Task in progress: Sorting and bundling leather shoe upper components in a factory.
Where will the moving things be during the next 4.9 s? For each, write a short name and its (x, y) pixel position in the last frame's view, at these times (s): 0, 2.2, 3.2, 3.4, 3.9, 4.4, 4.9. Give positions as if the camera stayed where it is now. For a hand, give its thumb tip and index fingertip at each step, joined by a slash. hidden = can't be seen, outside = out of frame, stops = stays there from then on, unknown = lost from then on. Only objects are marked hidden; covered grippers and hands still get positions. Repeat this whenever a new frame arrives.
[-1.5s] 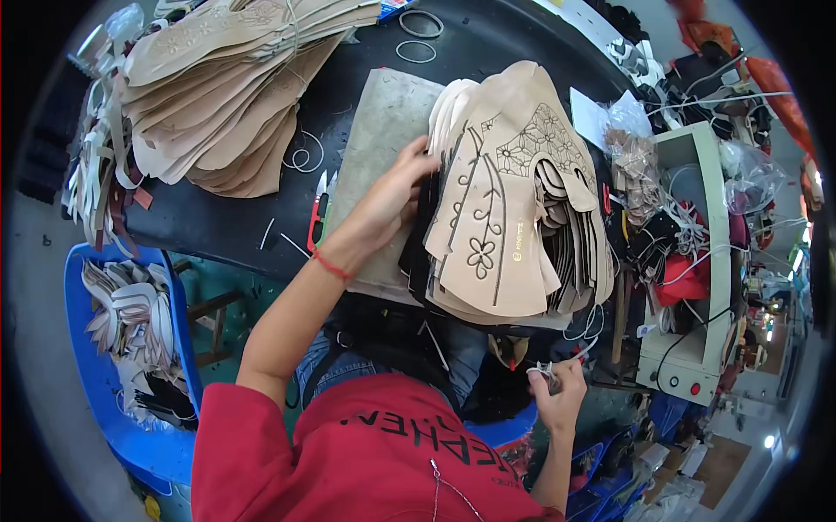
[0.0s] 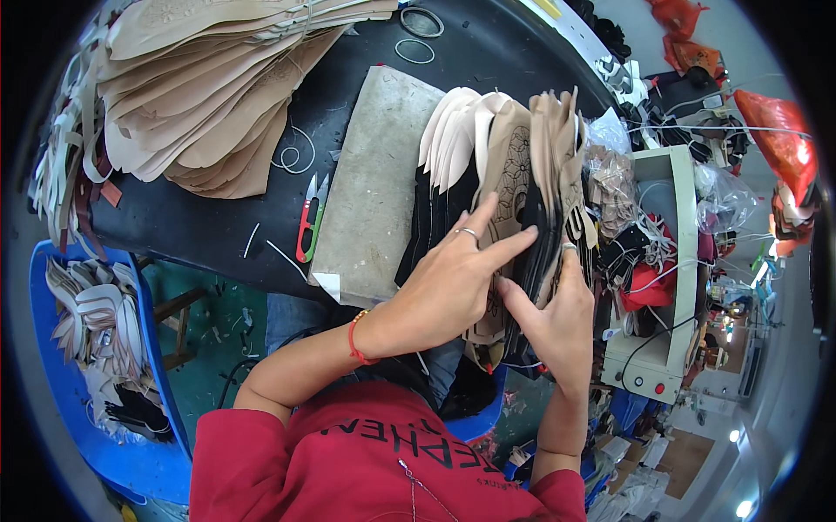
stack of black and beige shoe uppers: (551, 209) (670, 303) (665, 301) (661, 306) (639, 413) (488, 249) (492, 240)
stack of black and beige shoe uppers: (457, 183) (494, 230) (489, 45) (481, 53) stops
bundle of black and tan straps: (620, 254) (620, 254) (620, 254) (620, 254) (620, 254) (620, 254) (634, 264)
left hand: (484, 268)/(522, 226) (521, 182)/(511, 148) (479, 21)/outside (626, 208)/(719, 170) (581, 404)/(630, 363) (397, 291)/(379, 254) (407, 177)/(415, 123)
right hand: (506, 284)/(557, 242) (716, 370)/(707, 333) (714, 362)/(705, 320) (699, 367)/(688, 323) (668, 428)/(672, 383) (641, 245)/(649, 251) (633, 271)/(635, 276)

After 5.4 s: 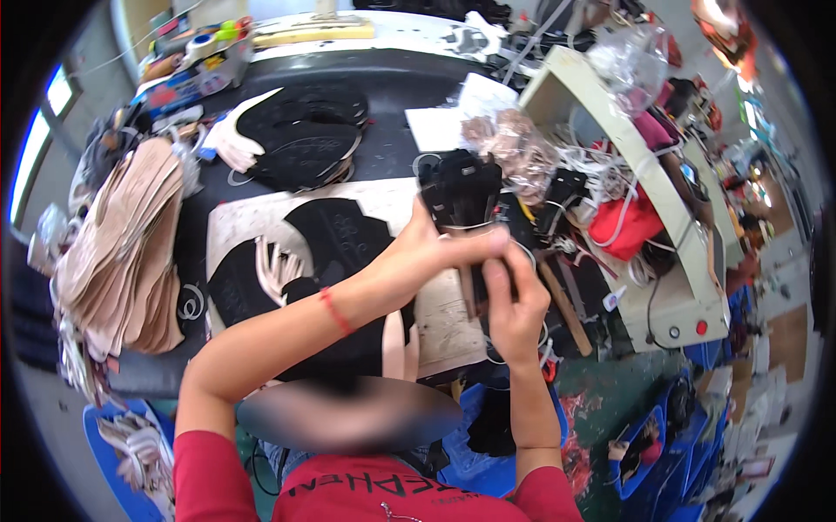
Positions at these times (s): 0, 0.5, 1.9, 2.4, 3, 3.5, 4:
bundle of black and tan straps: (464, 209) (376, 247) (432, 198) (481, 198) (497, 177) (494, 228) (506, 236)
white elastic tie: (468, 227) (425, 231) (433, 221) (455, 236) (501, 281) (518, 289) (466, 302)
left hand: (490, 240)/(467, 196) (447, 198)/(448, 211) (429, 169)/(432, 174) (487, 177)/(492, 196) (499, 164)/(498, 168) (507, 194)/(493, 193) (517, 217)/(514, 222)
right hand: (495, 262)/(502, 233) (442, 239)/(443, 235) (474, 255)/(476, 246) (460, 258)/(459, 247) (503, 326)/(501, 320) (533, 319)/(535, 320) (458, 317)/(459, 319)

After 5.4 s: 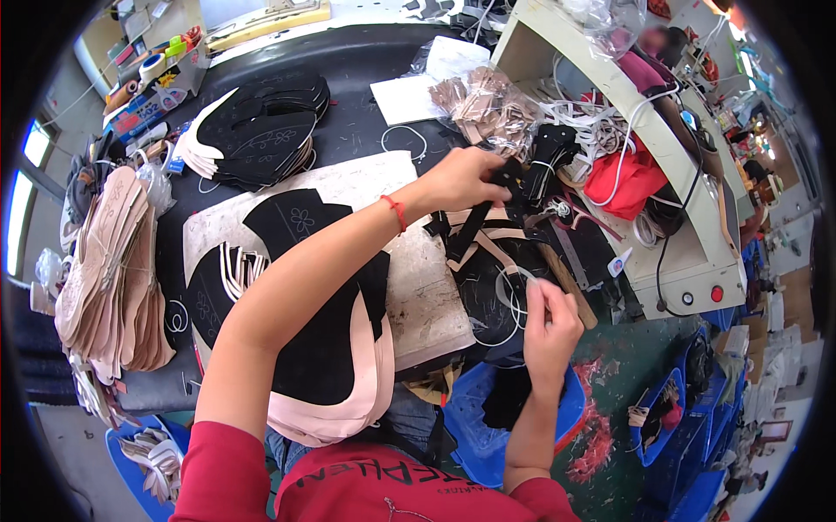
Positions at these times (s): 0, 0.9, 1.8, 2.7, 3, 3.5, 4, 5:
bundle of black and tan straps: (486, 215) (420, 237) hidden hidden hidden hidden hidden hidden
clear drinking bottle: hidden (55, 287) (61, 420) (227, 488) (236, 509) outside outside hidden
pale pink bottle lid: hidden (44, 281) hidden (197, 475) outside (117, 489) (152, 470) hidden
left hand: (501, 201)/(500, 184) (44, 307)/(36, 319) unknown
right hand: (530, 288)/(532, 284) (444, 228)/(466, 207) (118, 335)/(106, 298) outside/(140, 504) outside unknown

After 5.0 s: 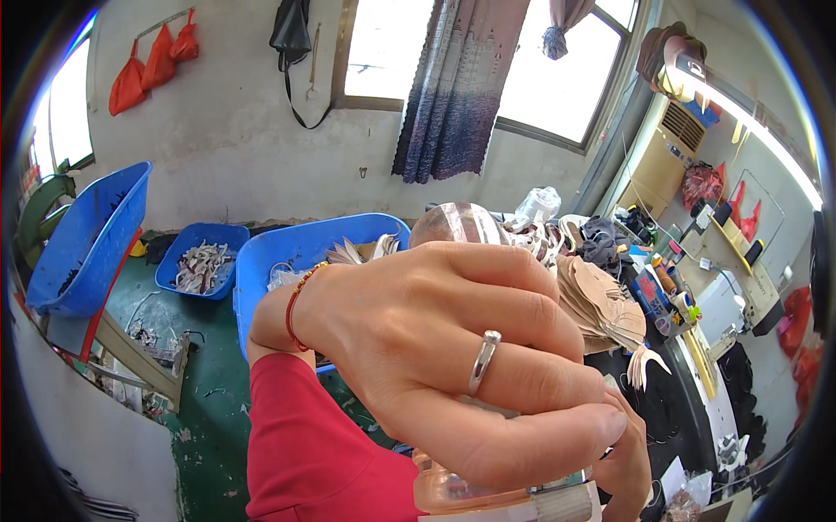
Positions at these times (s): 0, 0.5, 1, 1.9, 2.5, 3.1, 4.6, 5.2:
clear drinking bottle: (483, 431) (501, 435) (533, 432) (573, 421) (591, 408) (571, 404) (498, 374) (490, 364)
pale pink bottle lid: hidden hidden hidden hidden hidden (643, 393) (531, 375) (514, 381)
left hand: (531, 471)/(573, 426) (578, 473)/(609, 446) (622, 451)/(654, 432) (663, 403)/(687, 393) (678, 388)/(704, 372) (632, 371)/(658, 350) (488, 408)/(512, 365) (478, 405)/(501, 364)
right hand: (560, 446)/(583, 383) (554, 456)/(582, 395) (565, 459)/(590, 403) (572, 468)/(606, 405) (584, 461)/(625, 401) (619, 436)/(655, 379) (532, 371)/(549, 371) (544, 384)/(548, 364)

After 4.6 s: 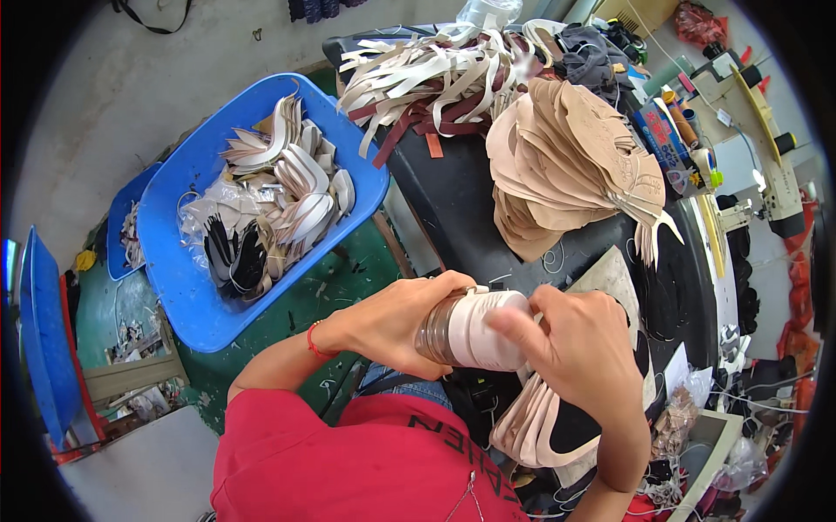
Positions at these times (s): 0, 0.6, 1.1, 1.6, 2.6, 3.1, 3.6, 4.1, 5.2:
stack of black and beige shoe uppers: (562, 420) (562, 420) (562, 420) (562, 420) (562, 420) (576, 384) stops
clear drinking bottle: (447, 329) (438, 315) outside outside (543, 43) stops
pale pink bottle lid: (503, 330) (483, 305) outside outside hidden hidden hidden hidden hidden
left hand: (443, 368)/(474, 292) (433, 350)/(459, 278) outside (446, 1)/outside (580, 387)/(617, 349) (552, 414)/(587, 391) (590, 412)/(588, 407) (589, 400)/(603, 389) (588, 403)/(591, 397)
right hand: (502, 333)/(534, 313) (526, 332)/(533, 289) (625, 288)/(664, 213) (625, 236)/(633, 208) (608, 421)/(626, 413) (619, 447)/(629, 442) (588, 420)/(618, 392) (593, 418)/(602, 413) (590, 406)/(586, 408)

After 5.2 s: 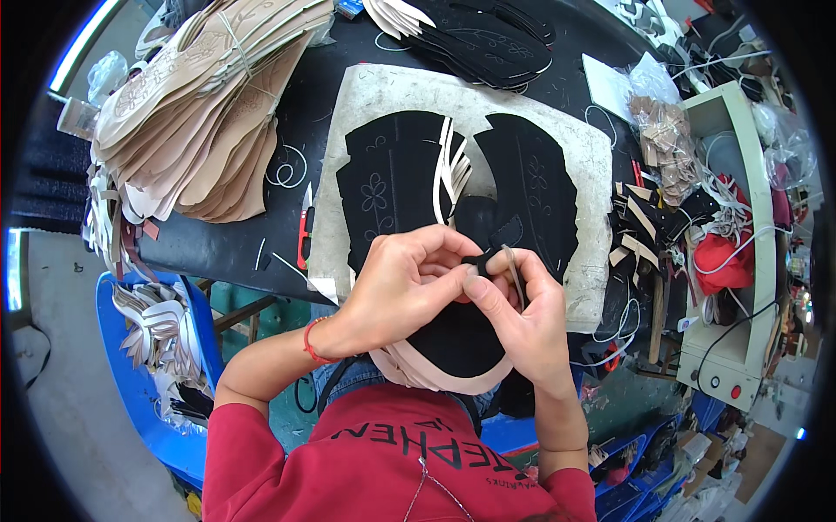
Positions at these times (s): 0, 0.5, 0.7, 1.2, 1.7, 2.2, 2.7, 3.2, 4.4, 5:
single black strap with tan backing: (494, 264) (495, 266) (491, 271) (505, 263) (508, 267) (509, 266) (493, 272) (489, 265) (488, 272) (483, 249)
left hand: (470, 274)/(474, 256) (467, 261)/(475, 250) (472, 272)/(479, 256) (473, 269)/(479, 259) (479, 267)/(488, 258) (473, 265)/(477, 254) (470, 262)/(473, 251) (466, 267)/(476, 253) (482, 260)/(485, 260) (471, 264)/(457, 261)
right hand: (478, 275)/(483, 274) (483, 279)/(495, 266) (480, 285)/(501, 262) (499, 284)/(502, 269) (496, 282)/(499, 278) (531, 287)/(535, 259) (500, 301)/(515, 276) (501, 272)/(511, 266) (497, 279)/(504, 269) (510, 245)/(512, 235)

